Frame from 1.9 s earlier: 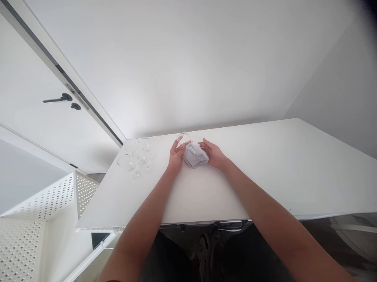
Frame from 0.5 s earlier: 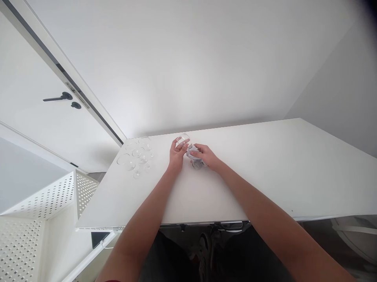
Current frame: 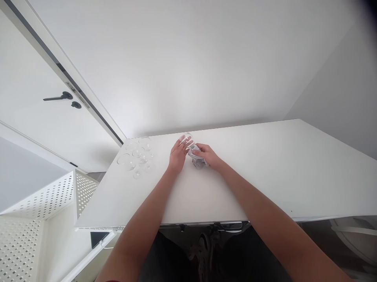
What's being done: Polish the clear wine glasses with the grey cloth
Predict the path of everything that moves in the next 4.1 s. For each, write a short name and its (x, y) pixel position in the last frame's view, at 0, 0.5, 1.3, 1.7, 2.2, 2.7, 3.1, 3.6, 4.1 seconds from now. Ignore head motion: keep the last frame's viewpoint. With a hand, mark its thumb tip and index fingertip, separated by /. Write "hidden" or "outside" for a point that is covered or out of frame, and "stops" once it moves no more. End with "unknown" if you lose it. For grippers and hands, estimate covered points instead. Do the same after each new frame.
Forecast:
grey cloth: (197, 157) (197, 155) (196, 152) (196, 151) (204, 145) (203, 148) (203, 147) (202, 147) (198, 156)
left hand: (184, 143)/(186, 137) (184, 144)/(186, 138) (186, 144)/(185, 139) (187, 145)/(186, 141) (187, 146)/(177, 139) (194, 153)/(186, 141) (194, 152)/(188, 142) (192, 149)/(183, 139) (188, 146)/(180, 136)
right hand: (192, 151)/(192, 152) (191, 152)/(191, 151) (191, 155)/(192, 152) (191, 155)/(192, 151) (212, 134)/(205, 139) (207, 137)/(199, 138) (208, 135)/(201, 136) (207, 140)/(203, 138) (198, 156)/(190, 156)

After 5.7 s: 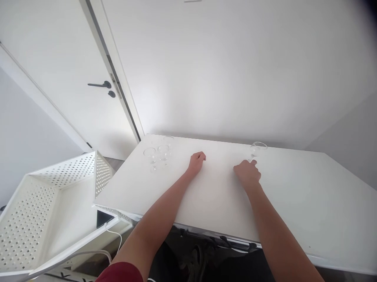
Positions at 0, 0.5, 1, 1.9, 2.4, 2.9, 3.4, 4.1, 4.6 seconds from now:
grey cloth: hidden (173, 163) (206, 159) (215, 157) (227, 150) (219, 148) (219, 157) stops
clear wine glass: (164, 153) (164, 153) (194, 144) (203, 150) (215, 151) (211, 152) (212, 157) stops
left hand: (204, 157)/(203, 162) (206, 159)/(200, 163) (204, 149)/(209, 155) (201, 147)/(204, 141) (211, 158)/(208, 152) (208, 159)/(206, 153) (208, 162)/(208, 158) (198, 148)/(196, 154) (200, 149)/(195, 158)
right hand: (239, 169)/(241, 167) (176, 165)/(167, 153) (204, 151)/(204, 150) (222, 150)/(222, 151) (236, 147)/(232, 152) (224, 152)/(227, 152) (222, 164)/(218, 152) (220, 155)/(217, 145) (226, 150)/(219, 146)

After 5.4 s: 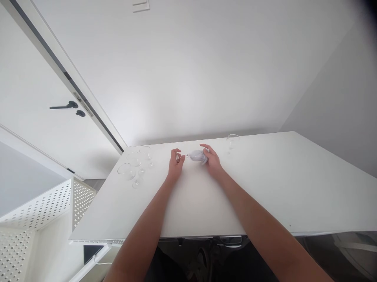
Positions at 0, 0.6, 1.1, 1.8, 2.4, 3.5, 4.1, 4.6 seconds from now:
grey cloth: (199, 157) (200, 154) (202, 154) (207, 153) (202, 150) (198, 152) stops
left hand: (184, 156)/(181, 154) (184, 153)/(180, 162) (190, 161)/(189, 161) (191, 161)/(189, 167) (193, 161)/(192, 168) (188, 156)/(191, 162) (186, 156)/(189, 157) (187, 158)/(189, 159)
right hand: (203, 148)/(201, 146) (206, 148)/(202, 145) (208, 147)/(205, 145) (215, 145)/(211, 141) (215, 143)/(207, 146) (208, 145)/(196, 143) stops

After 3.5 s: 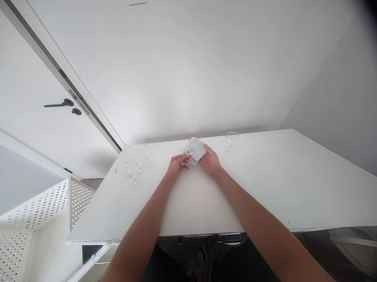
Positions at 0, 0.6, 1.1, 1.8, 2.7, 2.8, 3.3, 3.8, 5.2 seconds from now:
grey cloth: (197, 150) (196, 148) (195, 150) (196, 149) (203, 152) (202, 151) (195, 152) (200, 154) (189, 161)
clear wine glass: (193, 150) (192, 149) (192, 150) (192, 151) (199, 154) (199, 154) (194, 153) (196, 153) (181, 153)
left hand: (186, 154)/(190, 160) (185, 154)/(187, 155) (185, 156)/(188, 157) (190, 158)/(189, 158) (197, 162)/(198, 168) (196, 161)/(197, 166) (191, 161)/(190, 167) (193, 159)/(195, 163) (184, 153)/(181, 147)
right hand: (206, 143)/(195, 141) (206, 143)/(196, 140) (204, 144)/(195, 141) (206, 143)/(195, 141) (211, 143)/(197, 143) (209, 143)/(197, 143) (190, 156)/(189, 149) (207, 142)/(194, 146) (185, 162)/(186, 161)

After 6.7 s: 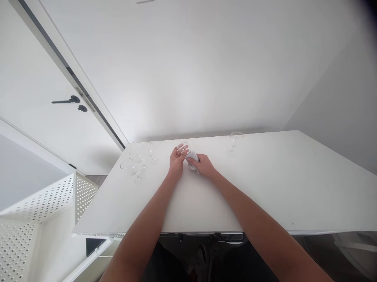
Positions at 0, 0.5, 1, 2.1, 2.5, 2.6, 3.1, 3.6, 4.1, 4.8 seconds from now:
grey cloth: (193, 160) (201, 150) (202, 151) (202, 151) (203, 149) (204, 148) (201, 151) stops
left hand: (185, 150)/(183, 145) (178, 149)/(173, 142) (178, 149)/(171, 142) (192, 155)/(184, 143) (191, 154)/(183, 143) (191, 155)/(183, 144) (191, 155)/(183, 143) (190, 154)/(181, 143) (189, 154)/(181, 143) (187, 152)/(179, 143)
right hand: (188, 158)/(191, 164) (210, 144)/(203, 147) (212, 143)/(202, 144) (206, 152)/(201, 147) (207, 151)/(203, 144) (208, 150)/(205, 144) (205, 151)/(202, 148) (205, 152)/(202, 148) (205, 153)/(203, 147) (202, 155)/(198, 148)

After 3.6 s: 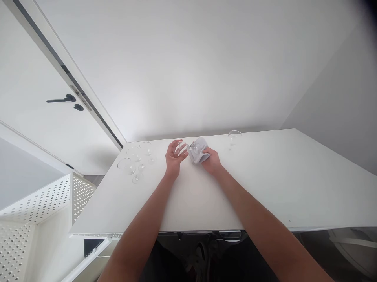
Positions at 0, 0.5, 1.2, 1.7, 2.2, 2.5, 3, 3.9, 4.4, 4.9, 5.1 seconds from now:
grey cloth: (199, 150) (199, 149) (198, 152) (198, 154) (197, 153) (198, 154) (198, 152) (196, 160) (191, 167) hidden hidden
clear wine glass: (183, 148) (183, 148) (183, 147) (181, 147) (180, 147) (182, 148) (181, 148) (182, 149) (185, 152) (206, 143) (214, 141)
left hand: (188, 153)/(180, 142) (187, 153)/(179, 142) (185, 151)/(177, 142) (180, 149)/(173, 141) (181, 149)/(174, 142) (182, 149)/(175, 141) (180, 149)/(174, 141) (186, 151)/(177, 140) (191, 155)/(182, 141) (188, 151)/(183, 143) (187, 150)/(184, 144)
right hand: (203, 151)/(201, 147) (204, 151)/(201, 146) (200, 154)/(196, 147) (201, 154)/(195, 146) (200, 154)/(193, 148) (198, 154)/(194, 151) (193, 152)/(192, 149) (195, 163)/(190, 160) (192, 169)/(183, 163) (198, 167)/(199, 159) (202, 164)/(207, 154)

